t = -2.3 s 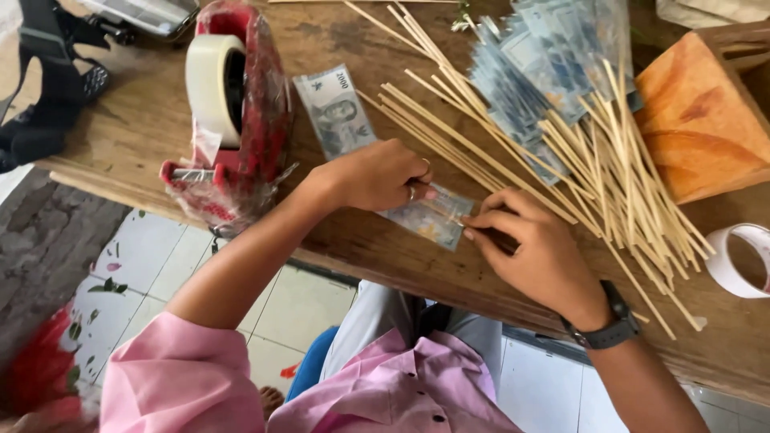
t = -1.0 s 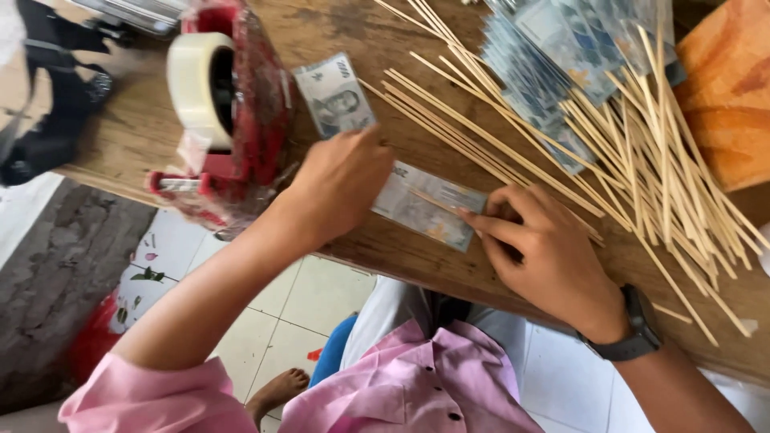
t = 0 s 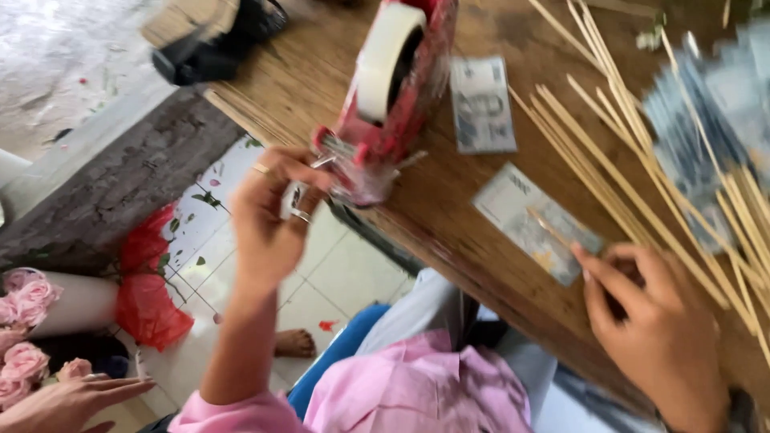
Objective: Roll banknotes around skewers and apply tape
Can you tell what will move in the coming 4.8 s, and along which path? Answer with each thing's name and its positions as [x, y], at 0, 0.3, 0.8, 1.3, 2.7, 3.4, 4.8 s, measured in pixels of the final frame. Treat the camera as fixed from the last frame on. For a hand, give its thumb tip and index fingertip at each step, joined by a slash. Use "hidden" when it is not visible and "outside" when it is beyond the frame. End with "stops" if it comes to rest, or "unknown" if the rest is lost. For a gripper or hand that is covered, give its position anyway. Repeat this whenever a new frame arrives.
2000 rupiah banknote: [537, 224] [537, 224] [537, 224] [537, 224] [732, 153] [748, 141] [728, 127]
bamboo skewer: [556, 232] [561, 240] [582, 253] [561, 235] outside outside hidden
left hand: [327, 182]/[319, 186] [352, 247]/[384, 237] [548, 228]/[613, 177] [534, 226]/[552, 165] [595, 205]/[600, 201] [581, 207]/[587, 211] [545, 183]/[530, 180]
right hand: [591, 274]/[572, 252] [596, 279]/[582, 251] [598, 276]/[605, 238] [594, 281]/[570, 237] outside outside outside

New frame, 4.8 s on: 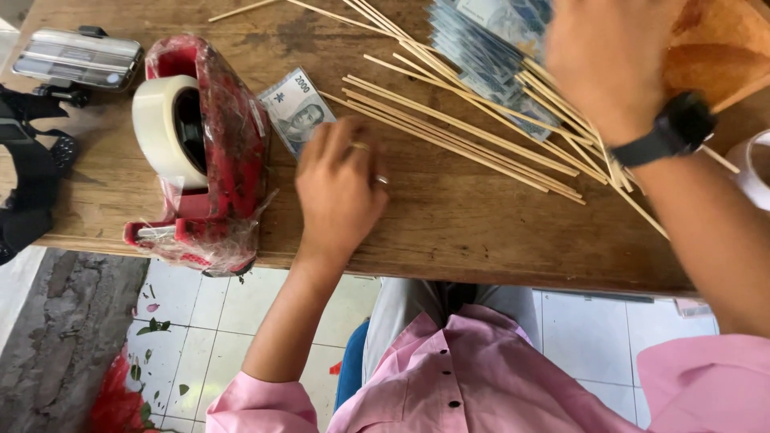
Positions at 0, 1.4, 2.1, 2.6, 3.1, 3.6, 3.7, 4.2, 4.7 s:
2000 rupiah banknote: [298, 112] [310, 182] [358, 183] [361, 183] [341, 182] stops
bamboo skewer: hidden [401, 159] [409, 203] [381, 192] [374, 193] [362, 197] [362, 197] [366, 188] [369, 185]
left hand: [376, 146]/[367, 149] [295, 228]/[313, 193] [332, 184]/[323, 179] [327, 209]/[327, 179] [257, 236]/[278, 222] [92, 195]/[116, 201] [92, 222]/[120, 232] [166, 280]/[185, 293] [316, 164]/[321, 163]
right hand: [555, 21]/[542, 13] [427, 182]/[413, 163] [433, 219]/[416, 200] [425, 203]/[385, 191] [409, 208]/[381, 196] [408, 213]/[376, 206] [406, 213]/[375, 205] [402, 200]/[377, 195] [390, 193]/[372, 180]

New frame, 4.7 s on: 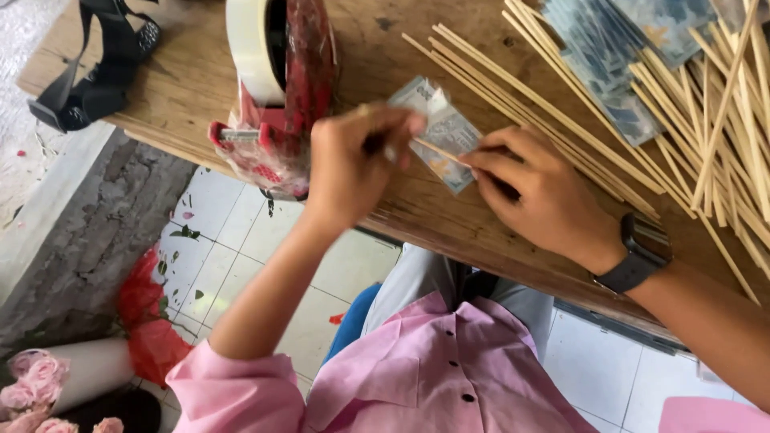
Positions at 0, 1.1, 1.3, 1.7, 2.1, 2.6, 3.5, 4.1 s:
2000 rupiah banknote: [439, 135] [444, 124] [442, 124] [444, 134] [435, 139] [433, 140] [392, 146] [392, 146]
bamboo skewer: [457, 160] [461, 137] [461, 134] [533, 211] [506, 234] [505, 246] [500, 249] [495, 249]
piece of clear tape: [436, 103] [408, 69] [405, 68] [409, 76] [407, 78] [409, 76] hidden hidden
left hand: [415, 123]/[419, 124] [405, 98]/[413, 87] [405, 95]/[410, 86] [407, 103]/[414, 93] [409, 103]/[412, 99] [407, 111]/[416, 95] [421, 111]/[435, 120] [438, 104]/[452, 111]
right hand: [477, 174]/[462, 156] [473, 144]/[477, 143] [473, 140]/[479, 141] [477, 146]/[477, 149] [453, 165]/[446, 137] [454, 169]/[442, 143] stops

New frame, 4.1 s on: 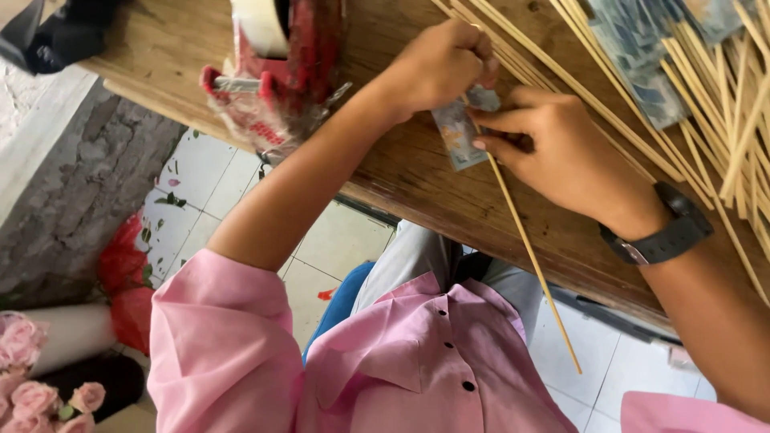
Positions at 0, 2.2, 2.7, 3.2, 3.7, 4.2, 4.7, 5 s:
bamboo skewer: [520, 233] [493, 194] [488, 188] [513, 219] [507, 242] [494, 212] stops
right hand: [480, 148]/[468, 115] [447, 111]/[443, 86] [442, 104]/[435, 86] [466, 132]/[451, 108] [460, 160]/[448, 121] [472, 166]/[463, 126] [483, 142]/[476, 122] [472, 151]/[466, 132]

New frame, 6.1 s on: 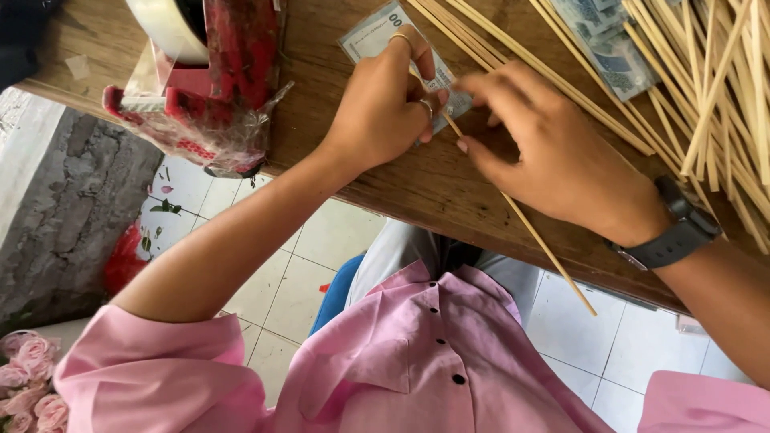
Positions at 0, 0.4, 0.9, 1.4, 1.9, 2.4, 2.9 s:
left hand: [433, 97]/[424, 77] [434, 107]/[397, 105] [102, 22]/[143, 63] [141, 126]/[135, 153] [243, 138]/[253, 118] [420, 75]/[493, 31] [429, 124]/[511, 29]
right hand: [468, 143]/[455, 87] [463, 142]/[456, 113] [469, 131]/[456, 93] [469, 135]/[459, 97] [478, 137]/[466, 98] [478, 139]/[470, 95] [481, 148]/[451, 108]

